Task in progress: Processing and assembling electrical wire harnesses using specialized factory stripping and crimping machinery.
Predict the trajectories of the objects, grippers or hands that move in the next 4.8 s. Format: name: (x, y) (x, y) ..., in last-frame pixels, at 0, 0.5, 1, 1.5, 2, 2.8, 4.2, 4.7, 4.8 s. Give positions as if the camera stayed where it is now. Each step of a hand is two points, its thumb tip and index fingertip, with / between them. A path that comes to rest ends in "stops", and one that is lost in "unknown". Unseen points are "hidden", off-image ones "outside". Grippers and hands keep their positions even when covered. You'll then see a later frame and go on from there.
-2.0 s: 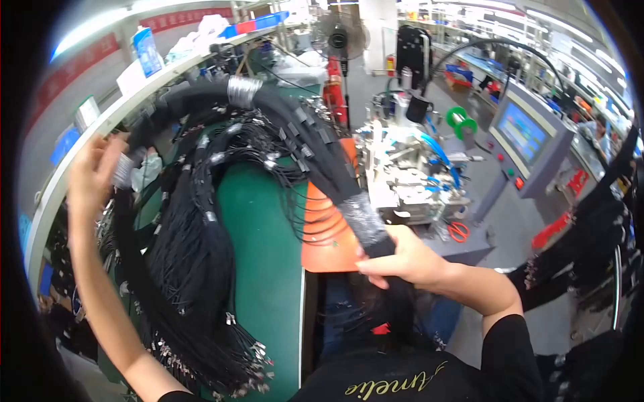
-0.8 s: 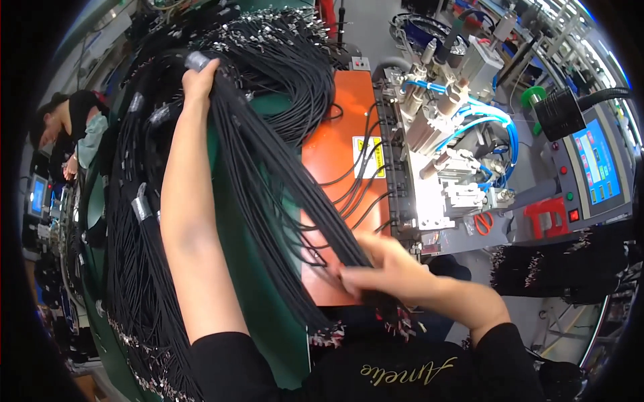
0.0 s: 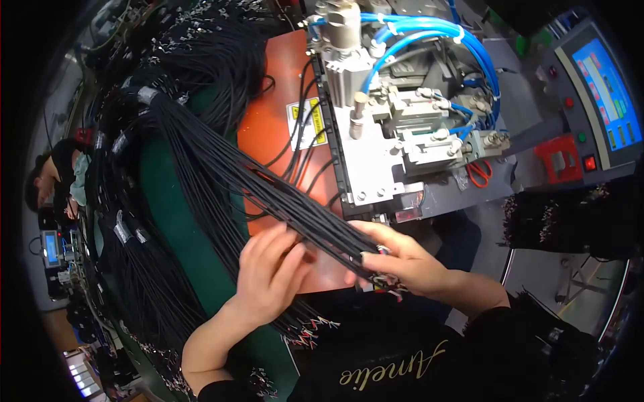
taped bundle of black cables with colored wire ends: (241, 176) (255, 187) stops
left hand: (305, 272)/(313, 253) (345, 236)/(352, 220) (358, 240)/(355, 223) (358, 243)/(362, 221) (367, 246)/(372, 223) (369, 239)/(366, 229) (358, 251)/(371, 222) stops
right hand: (364, 262)/(341, 229) (389, 236)/(378, 216) (377, 228)/(372, 208) (378, 223)/(370, 214) (376, 225)/(369, 217) (383, 230)/(372, 222) (385, 224)/(388, 222) stops

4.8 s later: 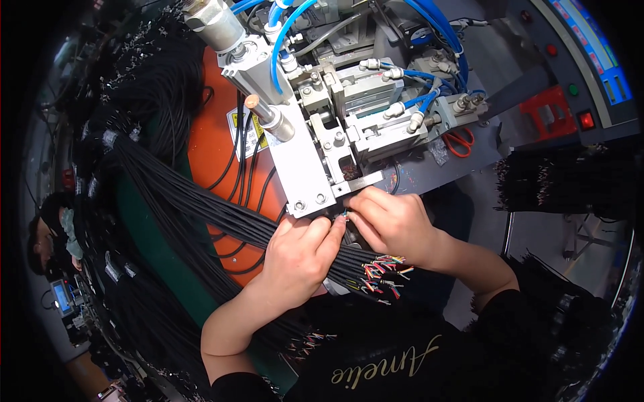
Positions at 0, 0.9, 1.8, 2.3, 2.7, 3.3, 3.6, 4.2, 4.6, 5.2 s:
left hand: (330, 249)/(341, 219) (320, 257)/(320, 230) (340, 258)/(336, 238) (337, 255)/(330, 235) (343, 258)/(332, 236) (336, 270)/(330, 245) (338, 262)/(335, 242) (324, 254)/(336, 222) (325, 253)/(340, 219) (331, 246)/(339, 218)
right hand: (356, 218)/(357, 213) (357, 247)/(343, 228) (354, 231)/(342, 229) (356, 231)/(342, 221) (355, 233)/(337, 226) (351, 237)/(335, 234) (351, 240)/(353, 227) (359, 231)/(357, 220) (360, 230)/(356, 217) (363, 227)/(361, 218)

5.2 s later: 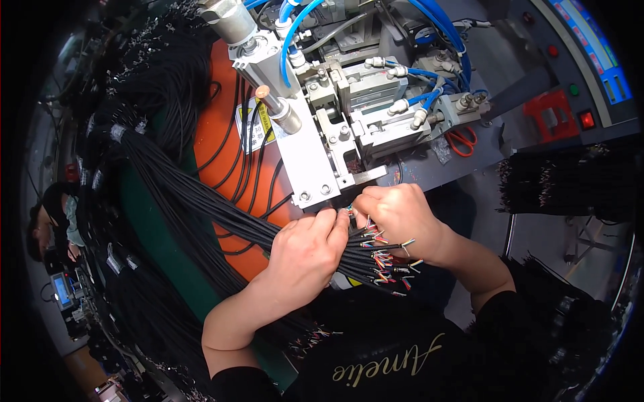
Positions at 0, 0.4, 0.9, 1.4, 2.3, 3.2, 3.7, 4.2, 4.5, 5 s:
left hand: (334, 240)/(342, 213) (333, 241)/(343, 213) (302, 242)/(306, 214) (335, 253)/(330, 220) (339, 247)/(336, 224) (345, 263)/(331, 236) (331, 250)/(338, 216) (331, 251)/(346, 217) (333, 245)/(347, 213) (322, 248)/(336, 214)
right hand: (366, 223)/(364, 214) (354, 211)/(358, 204) (360, 222)/(355, 206) (352, 232)/(341, 214) (351, 223)/(340, 213) (351, 222)/(337, 218) (355, 224)/(365, 218) (357, 219)/(361, 212) (360, 219)/(363, 212) (355, 212)/(357, 205)

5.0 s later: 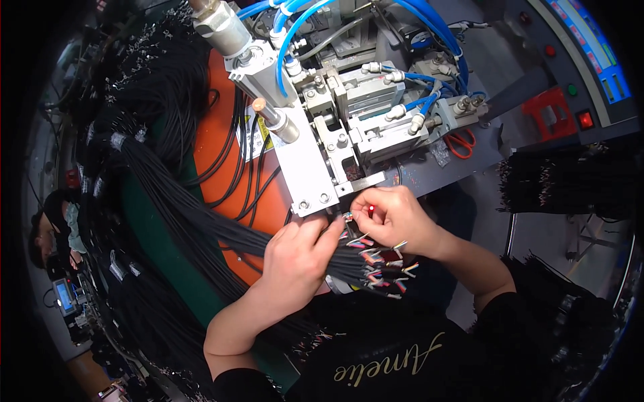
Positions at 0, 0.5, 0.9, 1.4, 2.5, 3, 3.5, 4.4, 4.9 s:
left hand: (323, 253)/(336, 220) (319, 255)/(316, 230) (333, 259)/(337, 230) (340, 254)/(332, 232) (328, 256)/(339, 219) (332, 258)/(347, 220) (307, 255)/(323, 226) (336, 249)/(339, 224) (337, 248)/(336, 229)
right hand: (355, 217)/(357, 210) (335, 233)/(332, 223) (348, 228)/(344, 223) (341, 237)/(332, 217) (357, 226)/(362, 219) (359, 225)/(360, 214) (356, 216)/(356, 209) (351, 228)/(337, 215) (346, 236)/(338, 216)

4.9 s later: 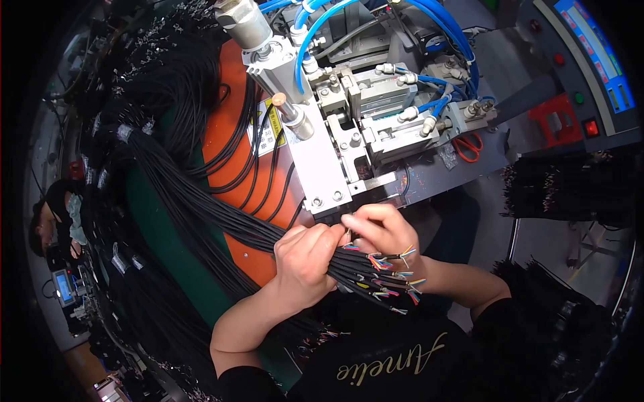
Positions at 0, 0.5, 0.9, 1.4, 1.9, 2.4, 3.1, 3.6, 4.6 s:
left hand: (344, 247)/(344, 227) (346, 247)/(347, 228) (341, 243)/(344, 224) (333, 251)/(348, 217) (332, 253)/(345, 217) (334, 255)/(348, 215) (340, 249)/(354, 217) (329, 251)/(344, 221) (341, 252)/(337, 227)
right hand: (355, 235)/(347, 215) (363, 224)/(356, 221) (365, 226)/(369, 221) (366, 220)/(369, 216) (364, 221)/(369, 217) (366, 215)/(368, 212) (366, 219)/(364, 209) (364, 219)/(365, 210) (355, 233)/(347, 223)

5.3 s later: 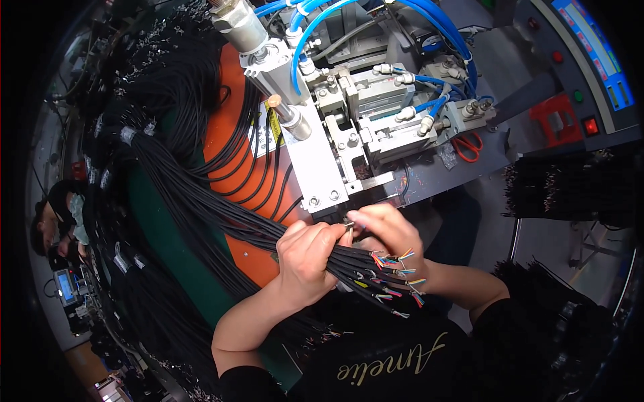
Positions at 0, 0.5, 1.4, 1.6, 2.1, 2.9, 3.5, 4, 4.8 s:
left hand: (349, 237)/(343, 231) (353, 241)/(348, 233) (341, 250)/(354, 219) (340, 250)/(353, 218) (341, 252)/(354, 220) (314, 248)/(321, 221) (337, 260)/(336, 232) (337, 246)/(345, 223) (343, 247)/(343, 233)
right hand: (356, 233)/(347, 213) (361, 224)/(353, 221) (365, 221)/(366, 216) (366, 223)/(368, 218) (366, 223)/(367, 218) (362, 215)/(364, 211) (353, 233)/(345, 226) (364, 217)/(357, 212) (362, 231)/(350, 213)

